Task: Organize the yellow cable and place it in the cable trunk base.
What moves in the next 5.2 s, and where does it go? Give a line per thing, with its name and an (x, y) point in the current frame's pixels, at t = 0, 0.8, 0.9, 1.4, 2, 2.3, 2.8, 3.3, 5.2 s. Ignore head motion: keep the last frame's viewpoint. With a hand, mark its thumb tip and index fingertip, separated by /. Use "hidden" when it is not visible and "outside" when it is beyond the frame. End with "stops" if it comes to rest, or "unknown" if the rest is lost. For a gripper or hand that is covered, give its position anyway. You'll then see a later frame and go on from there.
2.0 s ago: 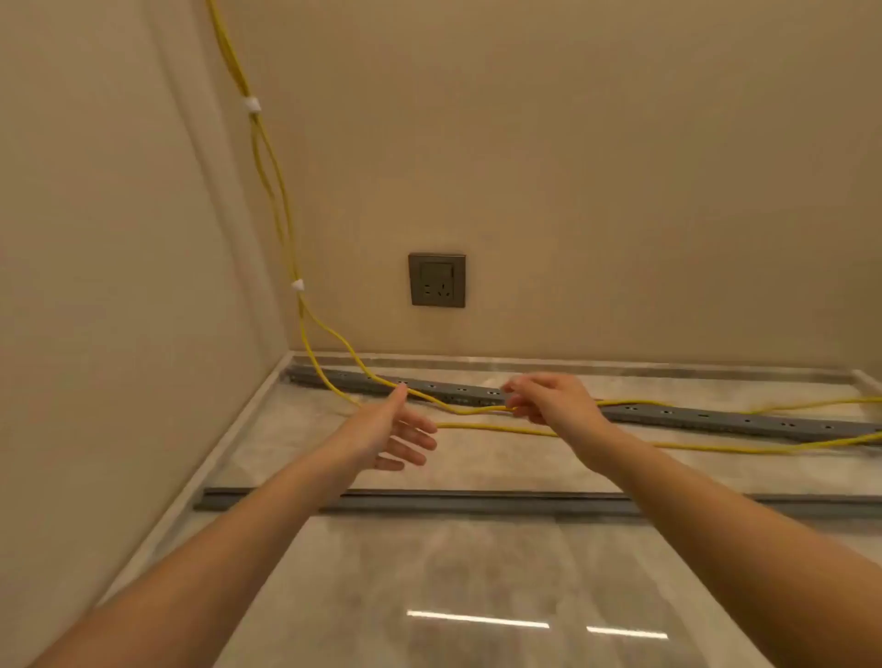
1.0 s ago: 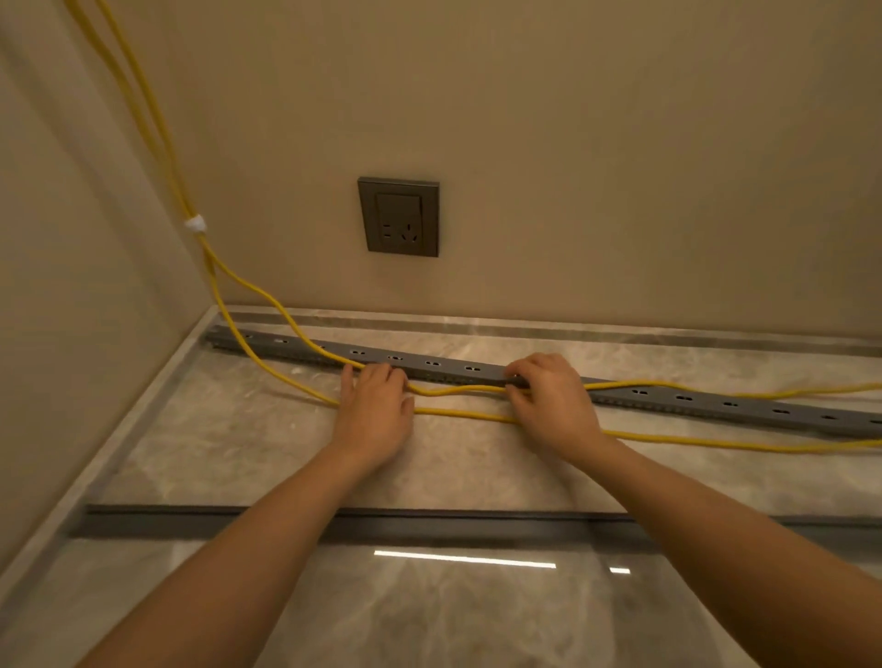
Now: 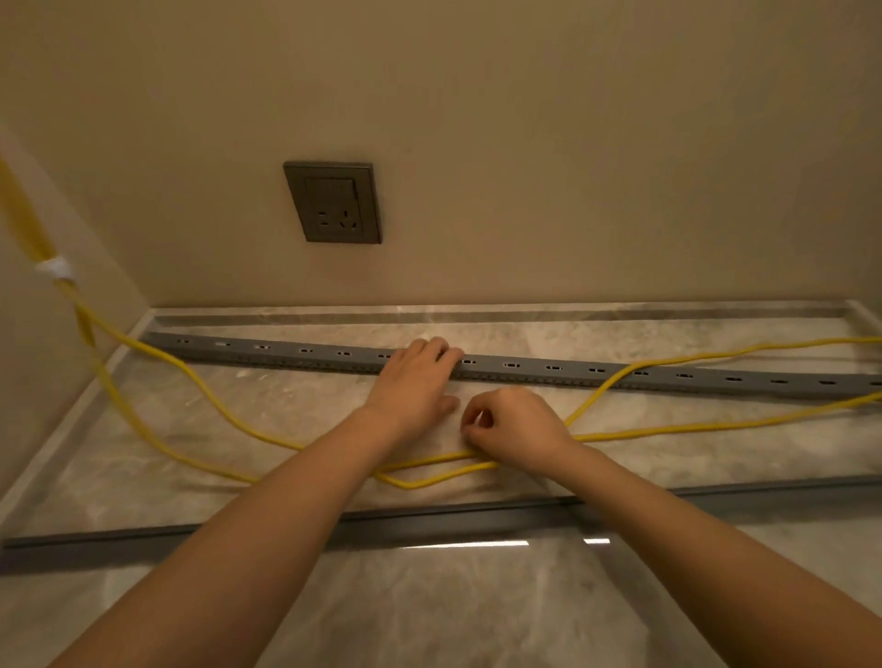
yellow cable: (434, 466) (444, 414) (444, 414) (444, 414) (444, 414) (444, 414) (444, 414) (491, 401) (634, 327)
gray slotted cable trunk base: (531, 370) (505, 395) (506, 395) (509, 378) (500, 378) (509, 376) (534, 382) (551, 377) (546, 375)
left hand: (457, 393)/(463, 347) (472, 397)/(476, 380) (473, 397)/(477, 382) (464, 384)/(481, 360) (481, 376)/(484, 352) (532, 380)/(544, 345) (594, 393)/(586, 353) (587, 380)/(585, 352) (590, 383)/(582, 336)
right hand: (462, 421)/(460, 423) (513, 408)/(514, 370) (515, 411)/(515, 376) (512, 384)/(504, 364) (597, 342)/(596, 344) (683, 343)/(677, 335) (723, 412)/(729, 350) (740, 369)/(740, 359) outside

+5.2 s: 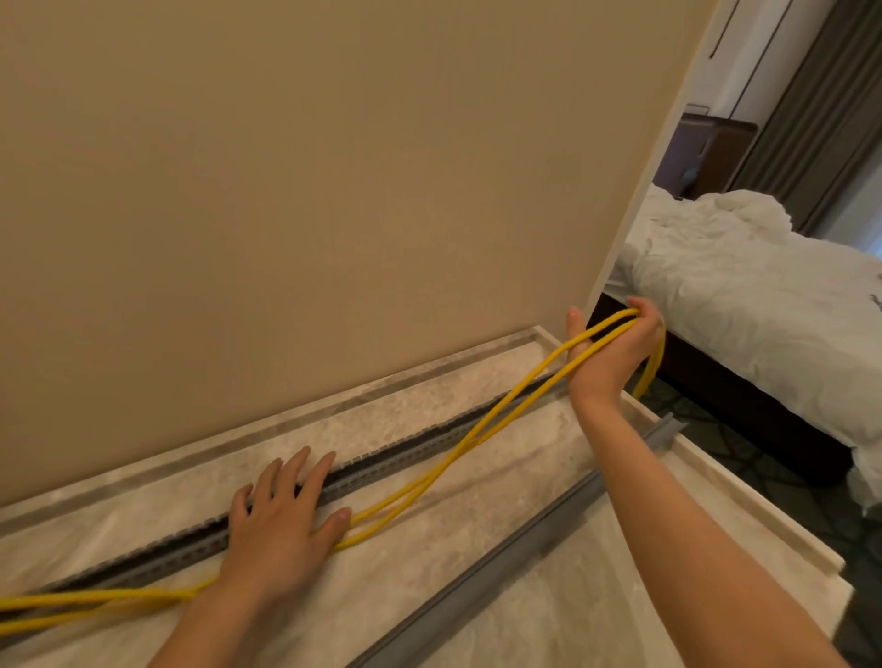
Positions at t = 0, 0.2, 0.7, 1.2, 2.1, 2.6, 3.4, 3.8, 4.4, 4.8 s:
yellow cable: (200, 592) (141, 629) outside (86, 661) outside (42, 638) (57, 589) (44, 546) (54, 544) (94, 579)
gray slotted cable trunk base: (303, 496) (249, 513) (249, 513) (249, 513) (217, 533) (224, 555) stops
left hand: (346, 494)/(327, 440) (363, 509)/(355, 454) (159, 647)/outside outside outside outside outside outside outside outside
right hand: (585, 310)/(643, 302) (543, 347)/(594, 346) (452, 415)/(506, 400) (173, 572)/(215, 514) outside outside outside outside outside outside

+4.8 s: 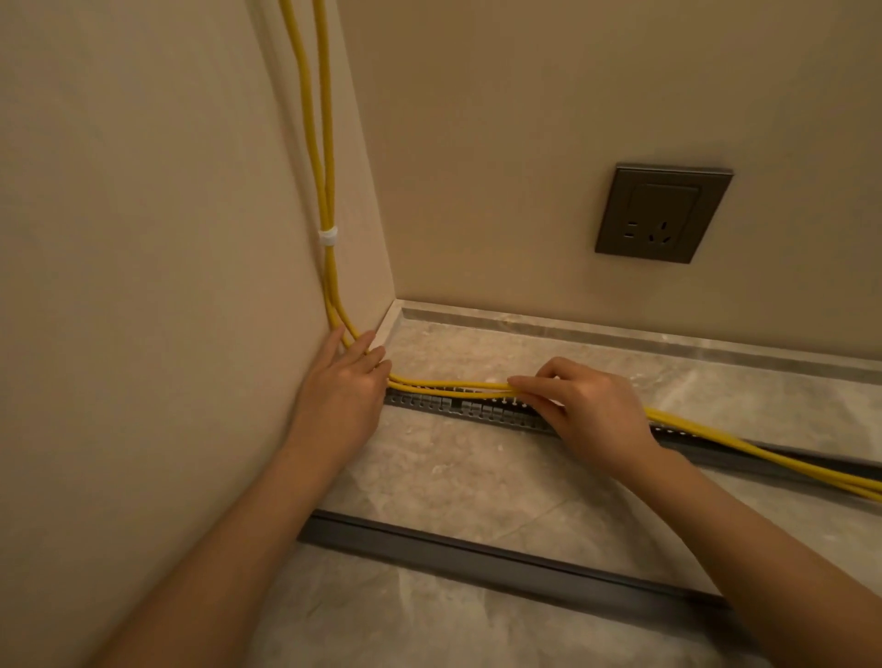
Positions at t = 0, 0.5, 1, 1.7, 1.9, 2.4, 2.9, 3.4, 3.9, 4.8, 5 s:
yellow cable: (613, 408) (635, 424) (636, 430) (646, 430) (649, 430) (649, 433) (648, 435) (641, 435) (639, 433) (670, 438) (673, 439)
left hand: (374, 381)/(379, 369) (384, 393)/(382, 383) (374, 376)/(382, 389) (380, 393)/(385, 361) (370, 392)/(377, 358) (442, 413)/(438, 380) (535, 455)/(532, 427) (555, 447)/(542, 414) (608, 447)/(595, 417) (686, 478)/(659, 430) (689, 476)/(660, 427)
right hand: (524, 392)/(513, 380) (532, 402)/(517, 386) (530, 418)/(514, 396) (535, 443)/(520, 394) (540, 441)/(521, 399) (531, 436)/(518, 402) (615, 431)/(602, 414) (594, 464)/(595, 423) (685, 468)/(669, 440) (881, 483)/(880, 468) (874, 458)/(861, 444)

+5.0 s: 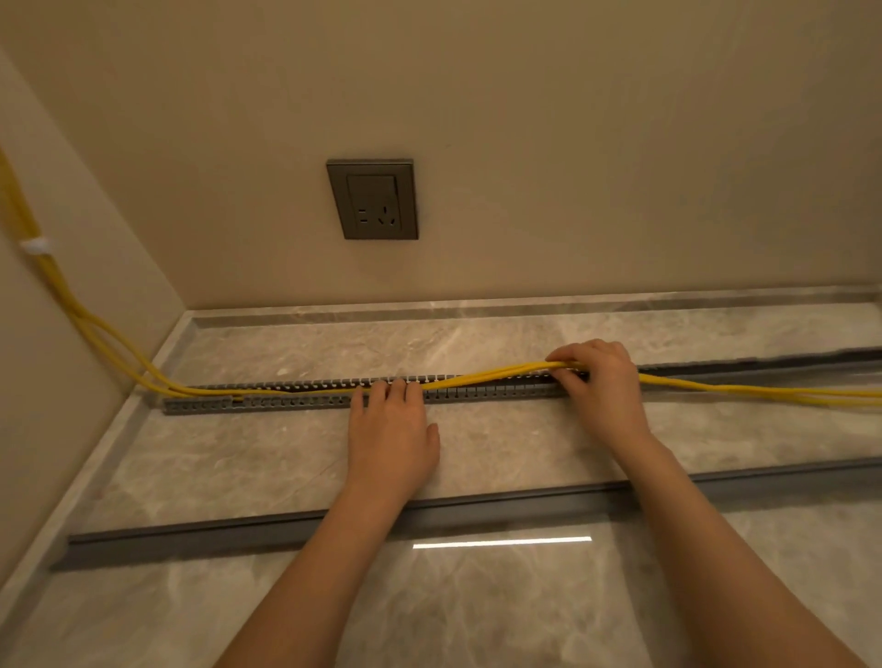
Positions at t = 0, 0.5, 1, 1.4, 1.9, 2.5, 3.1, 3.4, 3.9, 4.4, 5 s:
yellow cable: (425, 386) (424, 387) (423, 387) (438, 385) (442, 387) (446, 388) (446, 385) (436, 386) (457, 383) (494, 387) (520, 382)
left hand: (436, 413)/(416, 379) (436, 404)/(423, 382) (538, 412)/(534, 376) (560, 419)/(554, 373) (558, 424)/(551, 370) (563, 420)/(549, 370) (564, 419)/(546, 368) (577, 412)/(556, 372) (620, 425)/(604, 363) (641, 404)/(611, 357) (646, 397)/(614, 373)
right hand: (555, 367)/(548, 358) (494, 412)/(489, 380) (555, 414)/(537, 371) (664, 409)/(666, 379) (673, 385)/(676, 375) (644, 394)/(631, 376) (602, 403)/(600, 367) (600, 411)/(601, 361) (646, 416)/(630, 364) (777, 396)/(762, 382) (813, 355)/(805, 346)

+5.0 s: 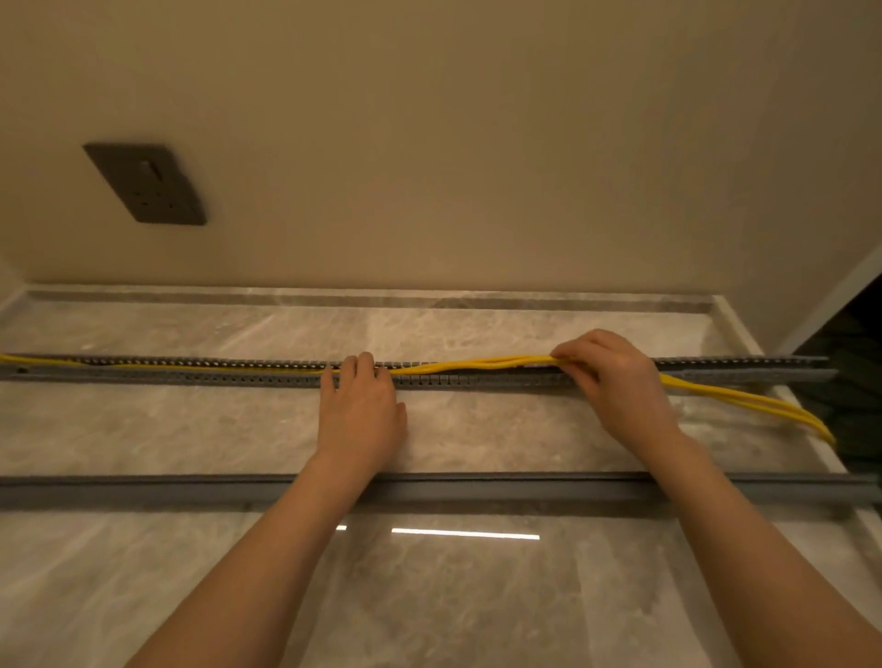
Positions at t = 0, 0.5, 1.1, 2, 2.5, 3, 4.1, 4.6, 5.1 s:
yellow cable: (227, 369) (230, 368) (230, 369) (246, 370) (234, 363) (220, 368) (257, 371) (254, 373) (267, 373)
left hand: (401, 394)/(385, 369) (460, 382)/(442, 372) (467, 407)/(452, 360) (523, 405)/(508, 364) (517, 414)/(516, 357) (523, 410)/(520, 355) (523, 399)/(512, 354) (524, 411)/(510, 359) (548, 400)/(526, 364)
right hand: (565, 363)/(558, 354) (558, 375)/(552, 364) (559, 383)/(549, 369) (560, 387)/(540, 363) (559, 396)/(543, 355) (554, 403)/(539, 354) (536, 363)/(542, 361) (540, 363)/(537, 355) (575, 391)/(561, 351)

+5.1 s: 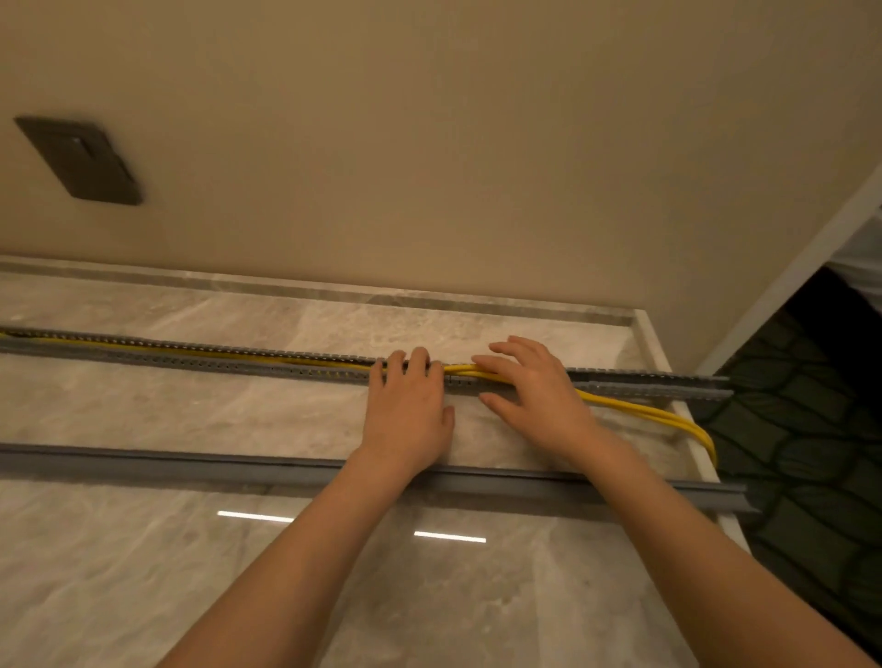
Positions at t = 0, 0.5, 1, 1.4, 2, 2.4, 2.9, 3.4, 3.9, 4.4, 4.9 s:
yellow cable: (165, 351) (285, 360) (307, 360) (313, 365) (344, 368) (344, 368) (340, 365) (338, 367) (335, 366) (326, 365) (323, 366)
left hand: (454, 398)/(440, 362) (494, 397)/(476, 377) (489, 395)/(478, 381) (501, 387)/(487, 383) (572, 416)/(554, 373) (552, 424)/(548, 370) (557, 421)/(551, 374) (557, 424)/(551, 367) stops
right hand: (480, 390)/(473, 352) (622, 417)/(620, 392) (670, 434)/(675, 403) (725, 459)/(705, 439) (703, 457)/(695, 475) (749, 387)/(746, 402) (719, 368)/(729, 372) (727, 363)/(720, 382) (707, 380)/(724, 381) (648, 370)/(677, 360) (667, 377)/(680, 349)

